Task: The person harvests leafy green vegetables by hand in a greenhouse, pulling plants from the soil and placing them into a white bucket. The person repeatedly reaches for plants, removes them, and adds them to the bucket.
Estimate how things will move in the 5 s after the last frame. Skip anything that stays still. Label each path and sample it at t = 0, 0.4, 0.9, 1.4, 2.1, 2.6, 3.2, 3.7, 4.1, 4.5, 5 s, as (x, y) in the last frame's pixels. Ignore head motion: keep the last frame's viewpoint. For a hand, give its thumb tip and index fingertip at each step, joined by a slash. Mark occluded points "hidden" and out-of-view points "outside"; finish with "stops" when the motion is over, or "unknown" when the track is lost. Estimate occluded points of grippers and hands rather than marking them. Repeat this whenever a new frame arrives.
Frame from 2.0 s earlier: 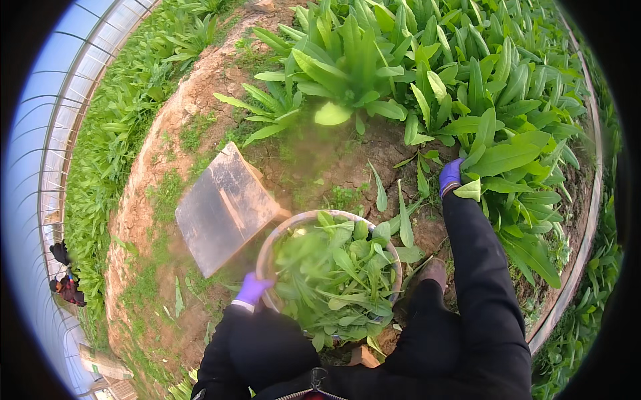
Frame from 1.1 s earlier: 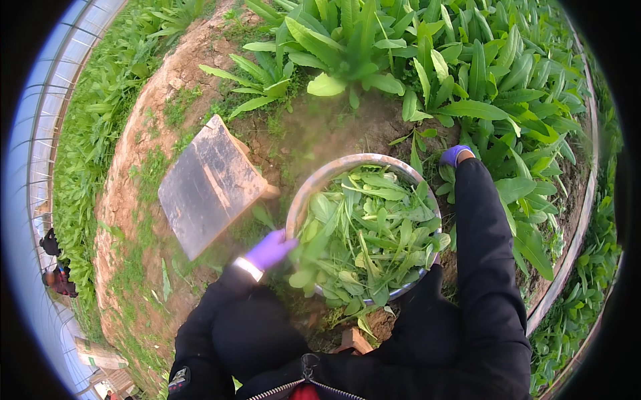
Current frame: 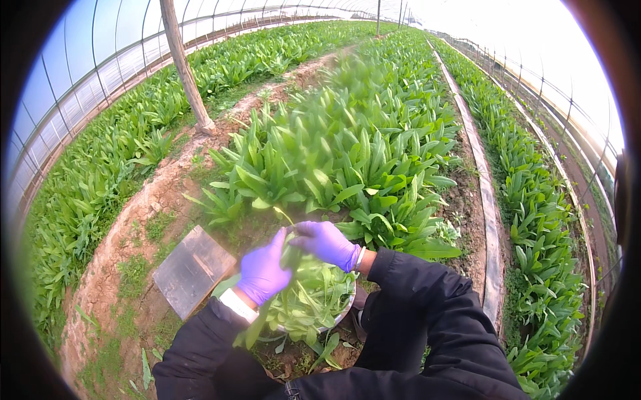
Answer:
bunch of leafy greens: (280, 275) (279, 280) (239, 273) (284, 287) (279, 283) (257, 270) (256, 239) (233, 237) (236, 241) (245, 250) (266, 277)
leafy lettuce plant: hidden hidden hidden hidden hidden hidden hidden (405, 230) (406, 240) (377, 243) (305, 247)
left hand: (290, 269)/(283, 225) (287, 279)/(295, 238) (286, 258)/(286, 225) (306, 253)/(303, 220) (299, 253)/(292, 224) (277, 247)/(270, 234) (216, 217)/(213, 203) (205, 214)/(202, 204) (213, 225)/(211, 217) (236, 244)/(232, 232) (270, 244)/(266, 235)
right hand: (290, 242)/(291, 231) (304, 254)/(295, 245) (291, 244)/(290, 245) (300, 245)/(291, 232) (296, 224)/(298, 228) (302, 262)/(296, 260) (337, 249)/(339, 246) (373, 243)/(377, 241) (369, 246)/(374, 246) (357, 237)/(357, 231) (286, 242)/(276, 227)

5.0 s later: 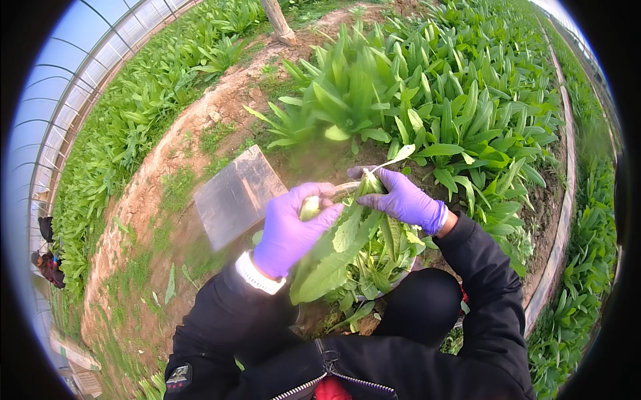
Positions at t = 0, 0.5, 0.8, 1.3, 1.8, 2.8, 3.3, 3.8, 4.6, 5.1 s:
bunch of leafy greens: (319, 250) (302, 257) (309, 249) (295, 250) (305, 244) (335, 235) (320, 210) (294, 206) (306, 234) (318, 236)
leafy lettuce plant: (379, 215) (341, 239) (343, 234) (336, 238) hidden hidden hidden hidden hidden hidden
leafy lettuce plant: hidden hidden hidden hidden hidden (495, 248) (495, 248) (492, 243) (453, 216) (372, 183)
left hand: (336, 207)/(334, 192) (324, 201)/(328, 196) (341, 212)/(334, 202) (323, 213)/(328, 196) (308, 208)/(319, 169) (325, 180)/(326, 173) (298, 183)/(304, 169) (254, 147)/(256, 151) (296, 192)/(299, 182) (344, 221)/(342, 192)
right hand: (357, 202)/(350, 176) (336, 223)/(334, 184) (342, 217)/(342, 165) (343, 187)/(337, 179) (324, 217)/(325, 178) (324, 220)/(327, 189) (433, 232)/(434, 228) (458, 233)/(460, 235) (419, 195)/(416, 179) (374, 159)/(369, 133)

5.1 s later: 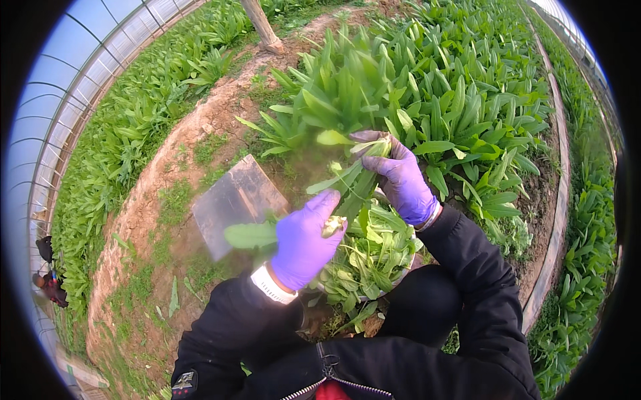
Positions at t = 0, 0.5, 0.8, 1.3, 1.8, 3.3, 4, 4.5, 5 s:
bunch of leafy greens: (316, 238) (253, 225) (251, 228) (286, 239) (295, 224) (351, 215) (377, 236) (376, 230) (355, 219)
leafy lettuce plant: (361, 180) (365, 200) (367, 206) (496, 214) (472, 214) hidden hidden hidden hidden
left hand: (340, 222)/(336, 194) (320, 212)/(326, 180) (316, 218)/(328, 173) (307, 210)/(307, 182) (314, 194)/(317, 160) (347, 158)/(340, 145) (371, 211)/(376, 188) (363, 213)/(373, 194) (341, 211)/(347, 189)
right hand: (365, 160)/(359, 135) (364, 170)/(358, 154) (373, 163)/(370, 154) (369, 171)/(357, 146) (347, 185)/(348, 163) (337, 217)/(347, 184) (368, 213)/(363, 174) (419, 210)/(420, 207) (458, 211)/(460, 210)

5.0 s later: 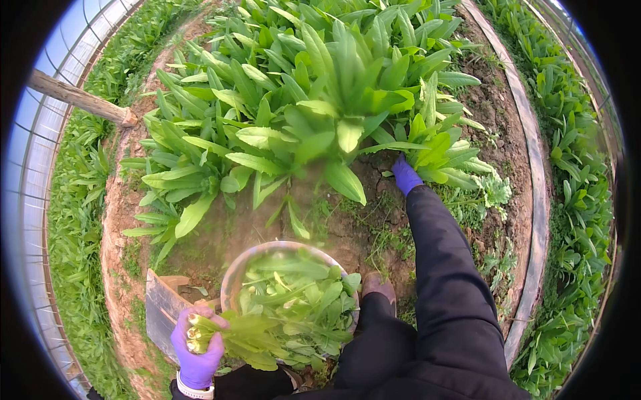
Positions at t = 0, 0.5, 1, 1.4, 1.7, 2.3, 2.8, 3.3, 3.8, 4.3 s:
bunch of leafy greens: (236, 337) (233, 334) (234, 343) (224, 360) (229, 395) (229, 367) (218, 368) (220, 393) (226, 378) (236, 378)
leafy lettuce plant: (437, 155) (441, 170) (444, 183) (421, 201) (297, 264) outside hidden (146, 399) hidden hidden
left hand: (217, 336)/(206, 311) (217, 334)/(204, 309) (220, 342)/(203, 314) (215, 360)/(196, 327) (226, 395)/(201, 349) (227, 354)/(197, 324) (194, 347)/(166, 316) (197, 374)/(174, 331) (193, 371)/(170, 327) (198, 361)/(178, 323)
right hand: (400, 177)/(402, 174) (402, 183)/(405, 179) (399, 184)/(402, 179) (398, 181)/(401, 176) (318, 218)/(289, 180) (151, 357)/(127, 301) (260, 323)/(246, 290) (178, 317)/(165, 278) (199, 336)/(193, 312) (199, 346)/(192, 327)

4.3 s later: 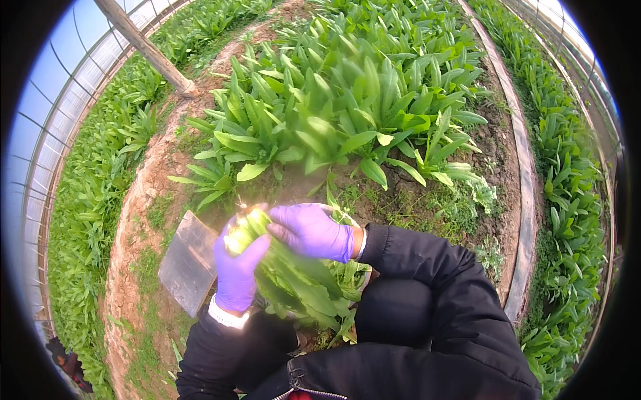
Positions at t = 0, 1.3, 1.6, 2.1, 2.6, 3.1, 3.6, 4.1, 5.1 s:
bunch of leafy greens: (285, 268) (300, 250) (288, 258) (282, 274) (288, 279) (233, 273) (159, 260) (151, 257) (172, 278)
leafy lettuce plant: (439, 155) (452, 179) (436, 191) (412, 168) (202, 223) (183, 246) (188, 265) (176, 269) (174, 260)
left hand: (266, 237)/(259, 207) (273, 234)/(256, 219) (266, 246)/(248, 230) (270, 266)/(266, 238) (288, 255)/(269, 214) (257, 248)/(238, 216) (231, 239)/(211, 214) (243, 242)/(231, 215) (239, 241)/(224, 215)
right hand: (267, 231)/(262, 220) (407, 182)/(414, 179) (409, 188)/(417, 186) (404, 161)/(391, 137) (271, 200)/(252, 178) (277, 201)/(262, 179) (313, 212)/(299, 199) (286, 224)/(288, 224) (292, 218)/(293, 227)

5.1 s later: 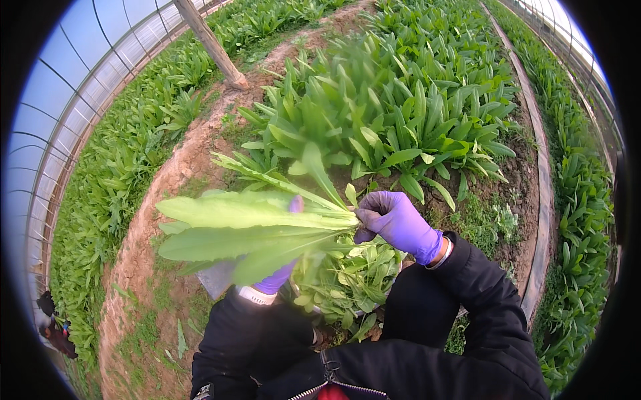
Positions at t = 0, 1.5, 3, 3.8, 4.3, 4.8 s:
bunch of leafy greens: (225, 250) (319, 245) (283, 228) (280, 234) (285, 228) (324, 270)
leafy lettuce plant: (270, 222) (336, 239) hidden hidden hidden hidden
leafy lettuce plant: hidden hidden hidden (384, 181) (389, 162) (331, 173)
left hand: (301, 225)/(295, 197) (298, 207)/(289, 179) (264, 231)/(235, 200) (266, 249)/(253, 237) (288, 246)/(259, 211) (330, 248)/(298, 198)
right hand: (357, 210)/(355, 219) (337, 209)/(336, 204) (376, 212)/(378, 210) (374, 188)/(377, 185) (357, 169)/(359, 165) (333, 143)/(311, 152)

